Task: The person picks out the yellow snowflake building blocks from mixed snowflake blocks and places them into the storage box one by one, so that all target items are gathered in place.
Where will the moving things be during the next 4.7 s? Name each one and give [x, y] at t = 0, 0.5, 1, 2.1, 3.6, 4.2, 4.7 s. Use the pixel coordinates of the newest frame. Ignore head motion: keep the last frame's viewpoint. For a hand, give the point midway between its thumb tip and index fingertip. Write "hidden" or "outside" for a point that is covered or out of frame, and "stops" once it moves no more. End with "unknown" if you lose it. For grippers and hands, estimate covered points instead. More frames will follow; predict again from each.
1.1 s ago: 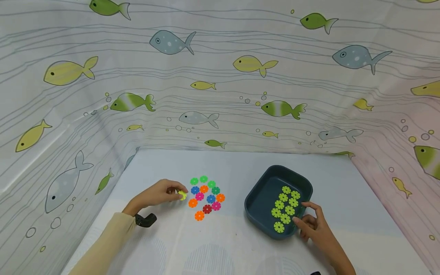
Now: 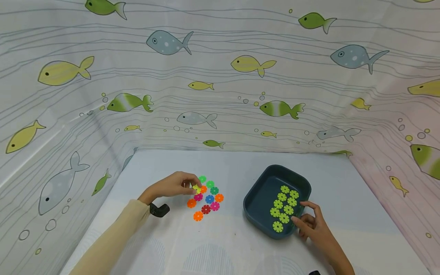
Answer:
yellow snowflake block: [197, 189] [205, 188] [211, 188] [227, 189] [257, 197] [264, 202] [268, 202]
left hand: [194, 191] [202, 190] [208, 189] [224, 192] [257, 200] [262, 204] [267, 204]

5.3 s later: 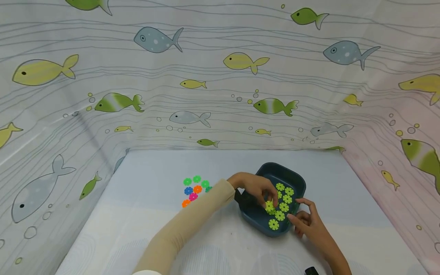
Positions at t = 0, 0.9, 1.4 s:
yellow snowflake block: [269, 205] [264, 218] [264, 218]
left hand: [268, 209] [263, 219] [261, 219]

